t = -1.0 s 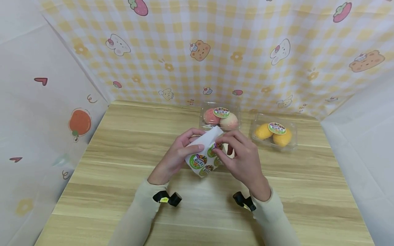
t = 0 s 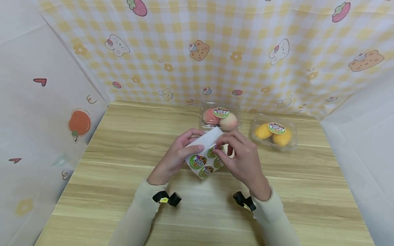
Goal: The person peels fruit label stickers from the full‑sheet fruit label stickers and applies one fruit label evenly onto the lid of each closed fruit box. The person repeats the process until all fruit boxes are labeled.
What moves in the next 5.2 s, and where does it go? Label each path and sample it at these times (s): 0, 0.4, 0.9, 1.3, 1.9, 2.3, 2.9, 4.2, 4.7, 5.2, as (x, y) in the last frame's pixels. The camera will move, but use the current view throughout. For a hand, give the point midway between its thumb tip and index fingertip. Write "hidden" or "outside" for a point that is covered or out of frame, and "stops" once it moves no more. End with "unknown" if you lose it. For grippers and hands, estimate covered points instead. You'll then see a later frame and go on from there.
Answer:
white sheet of fruit label stickers: (204, 152) (201, 152) (202, 153) (200, 152) (199, 152) (197, 153) (195, 153) (195, 152) (187, 152) (173, 155)
left hand: (202, 142) (200, 139) (199, 139) (195, 138) (191, 136) (189, 136) (185, 135) (184, 135) (174, 139) (158, 141)

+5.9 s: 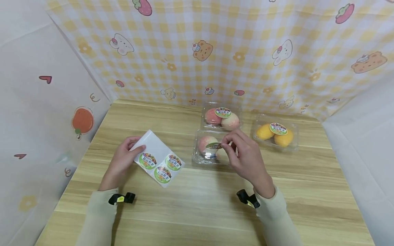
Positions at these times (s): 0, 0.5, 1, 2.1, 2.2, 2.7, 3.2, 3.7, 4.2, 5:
white sheet of fruit label stickers: (156, 158) (147, 156) (144, 155) stops
left hand: (140, 142) (130, 141) (125, 140) (154, 133) (162, 133) (199, 138) (214, 144) (215, 144) (214, 142) (210, 138)

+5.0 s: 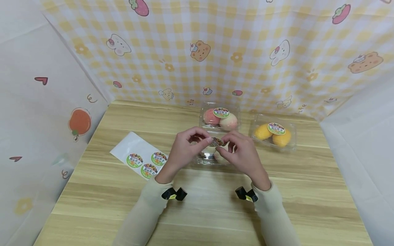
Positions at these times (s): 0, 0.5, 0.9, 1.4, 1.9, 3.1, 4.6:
left hand: (208, 139) (207, 138) (206, 137) (207, 139) (208, 140) (207, 146) (206, 148)
right hand: (217, 147) (219, 147) (223, 146) (228, 142) (226, 142) (224, 142) (222, 144)

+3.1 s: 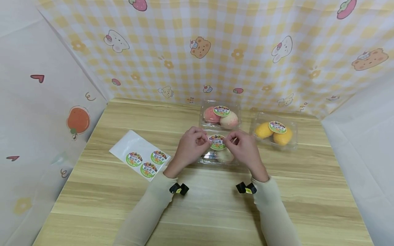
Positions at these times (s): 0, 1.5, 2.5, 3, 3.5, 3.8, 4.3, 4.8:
left hand: (207, 145) (206, 146) (206, 146) (206, 145) (210, 144) (210, 144) (207, 144) (199, 140)

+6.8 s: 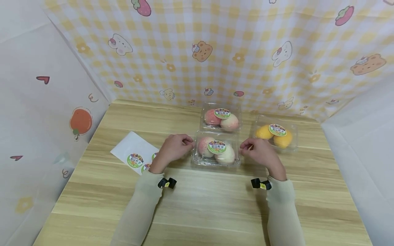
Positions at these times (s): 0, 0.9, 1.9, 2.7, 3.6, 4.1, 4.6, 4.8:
round fruit label sticker: (217, 147) (216, 147) (215, 147) (213, 147) (209, 146) (206, 145) (203, 145) (202, 144)
clear plastic box with two pale peaches: (216, 151) (216, 151) (215, 151) (213, 151) (208, 150) (205, 149) (203, 149) (202, 149)
left hand: (191, 144) (191, 145) (189, 145) (187, 144) (183, 142) (181, 141) stops
right hand: (239, 151) (239, 151) (239, 151) (236, 151) (231, 152) (228, 151) (225, 151) (224, 152)

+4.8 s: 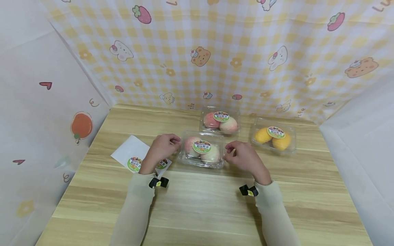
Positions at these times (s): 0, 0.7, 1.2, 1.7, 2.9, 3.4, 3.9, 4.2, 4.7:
round fruit label sticker: (201, 147) (201, 147) (195, 146) (188, 145) (175, 138) (173, 133) (173, 126) (173, 122) (174, 119)
clear plastic box with two pale peaches: (201, 151) (201, 151) (195, 151) (189, 149) (176, 142) (174, 137) (173, 131) (174, 126) (174, 123)
left hand: (178, 143) (176, 146) (170, 145) (164, 143) (150, 138) (148, 135) (149, 131) (150, 128) (150, 125)
right hand: (223, 154) (220, 154) (213, 157) (205, 159) (191, 150) (190, 141) (190, 134) (191, 130) (192, 127)

